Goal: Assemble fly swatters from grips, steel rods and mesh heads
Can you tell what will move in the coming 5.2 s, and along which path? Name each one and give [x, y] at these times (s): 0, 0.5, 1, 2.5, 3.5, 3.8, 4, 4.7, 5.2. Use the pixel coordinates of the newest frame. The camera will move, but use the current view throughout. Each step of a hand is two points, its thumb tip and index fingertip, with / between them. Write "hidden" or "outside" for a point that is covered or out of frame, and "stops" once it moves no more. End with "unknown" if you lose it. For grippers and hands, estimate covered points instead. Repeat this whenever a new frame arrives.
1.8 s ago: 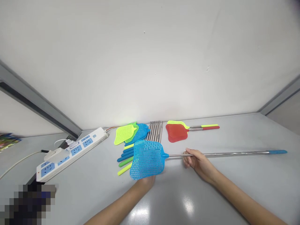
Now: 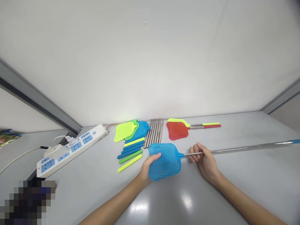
blue fly swatter with steel rod and blue grip: [220, 151] [222, 148] [224, 147] [224, 152] [226, 151] [225, 148] [223, 146] [223, 142] [216, 144]
left hand: [161, 154]/[165, 153] [162, 154]/[164, 148] [164, 153]/[159, 143] [165, 156]/[165, 153] [165, 155]/[166, 153] [166, 155]/[165, 154] [164, 153]/[163, 152] [159, 148]/[159, 144] [149, 146]/[156, 143]
right hand: [197, 143]/[201, 157] [198, 141]/[201, 155] [201, 140]/[204, 154] [194, 145]/[197, 161] [191, 145]/[193, 162] [191, 144]/[194, 159] [192, 143]/[197, 156] [215, 132]/[220, 145] [204, 136]/[209, 149]

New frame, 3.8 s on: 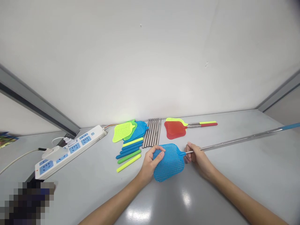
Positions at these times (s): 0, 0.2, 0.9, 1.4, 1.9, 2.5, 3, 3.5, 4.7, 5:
blue fly swatter with steel rod and blue grip: [220, 144] [218, 143] [218, 139] [212, 142] [200, 147] [196, 152] [196, 151] [191, 157] [188, 164] [180, 169]
left hand: [164, 153]/[164, 152] [162, 152]/[161, 151] [157, 147]/[158, 143] [148, 145]/[155, 142] [169, 161]/[170, 154] [149, 146]/[155, 153] [153, 149]/[158, 162] [152, 157]/[156, 177] [144, 156]/[156, 175] [155, 160]/[160, 176]
right hand: [188, 142]/[191, 156] [189, 141]/[194, 154] [211, 130]/[216, 143] [201, 134]/[205, 146] [194, 138]/[194, 151] [186, 145]/[192, 159] [191, 144]/[199, 159] [189, 149]/[198, 166] [183, 156]/[191, 174] [179, 161]/[188, 181]

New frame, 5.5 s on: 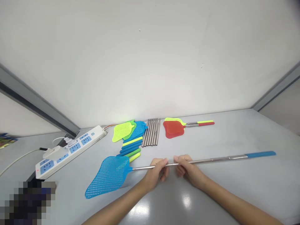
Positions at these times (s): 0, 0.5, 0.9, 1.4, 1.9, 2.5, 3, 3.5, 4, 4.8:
blue fly swatter with steel rod and blue grip: [179, 164] [181, 163] [181, 169] [181, 166] [183, 157] [188, 155] [191, 155] [191, 159] [190, 160] [184, 159]
left hand: [168, 159]/[167, 178] [170, 162]/[170, 181] [171, 166]/[170, 186] [171, 166]/[176, 186] [161, 154]/[166, 171] [148, 150]/[159, 164] [161, 157]/[162, 172] [165, 157]/[161, 171] [165, 157]/[162, 173] [163, 156]/[165, 171]
right hand: [174, 157]/[185, 172] [179, 154]/[188, 172] [179, 158]/[188, 179] [176, 156]/[185, 178] [180, 151]/[191, 163] [183, 149]/[193, 161] [184, 149]/[194, 164] [182, 152]/[189, 169] [178, 153]/[183, 172] [175, 153]/[179, 170]

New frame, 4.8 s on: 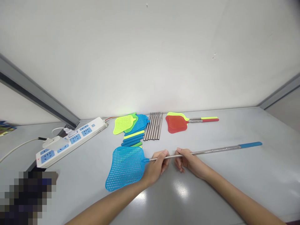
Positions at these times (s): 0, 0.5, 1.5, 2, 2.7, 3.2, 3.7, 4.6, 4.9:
blue fly swatter with steel rod and blue grip: [187, 154] [188, 151] [190, 155] [189, 154] [188, 144] [180, 145] [180, 146] [182, 146] [185, 149]
left hand: [165, 151]/[166, 166] [167, 151]/[168, 167] [169, 153]/[170, 171] [167, 151]/[168, 164] [154, 144]/[162, 159] [151, 142]/[159, 155] [155, 143]/[162, 155] [153, 145]/[158, 158] [155, 147]/[156, 163]
right hand: [178, 148]/[181, 165] [180, 146]/[184, 160] [178, 149]/[181, 168] [176, 149]/[181, 166] [171, 141]/[175, 157] [167, 141]/[169, 154] [169, 142]/[171, 153] [172, 141]/[175, 156] [173, 145]/[180, 162]

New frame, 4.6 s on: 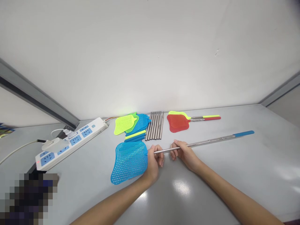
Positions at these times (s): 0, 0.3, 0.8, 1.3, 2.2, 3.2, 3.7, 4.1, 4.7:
blue fly swatter with steel rod and blue grip: [186, 146] [188, 148] [192, 152] [191, 157] [185, 151] [192, 148] [194, 149] [197, 153] [192, 151]
left hand: [155, 145]/[161, 158] [158, 147]/[159, 164] [159, 149]/[161, 166] [160, 150]/[161, 168] [148, 146]/[159, 160] [157, 144]/[163, 157] [160, 146]/[165, 160] [162, 146]/[168, 162] [163, 148]/[170, 163]
right hand: [175, 140]/[178, 155] [176, 145]/[184, 162] [175, 148]/[182, 168] [173, 150]/[178, 175] [172, 146]/[176, 161] [183, 140]/[186, 155] [182, 141]/[186, 156] [180, 144]/[182, 160] [178, 142]/[181, 159]

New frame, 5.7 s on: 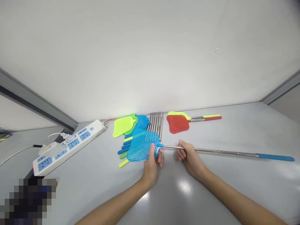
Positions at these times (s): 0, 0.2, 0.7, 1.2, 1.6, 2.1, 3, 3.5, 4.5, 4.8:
blue fly swatter with steel rod and blue grip: [201, 149] [200, 149] [203, 149] [204, 153] [204, 154] [203, 157] [198, 153] [190, 143] [187, 139] [188, 139]
left hand: [154, 144]/[160, 154] [156, 144]/[163, 153] [159, 146]/[165, 157] [162, 149]/[167, 164] [163, 150]/[168, 166] [165, 153]/[169, 170] [163, 149]/[169, 163] [151, 144]/[157, 159] [152, 145]/[157, 158] [154, 145]/[159, 157]
right hand: [179, 140]/[187, 156] [179, 140]/[187, 155] [180, 140]/[186, 156] [178, 143]/[184, 159] [178, 144]/[183, 161] [176, 145]/[180, 163] [175, 143]/[180, 158] [182, 137]/[191, 149] [193, 132]/[201, 142] [193, 132]/[201, 142]

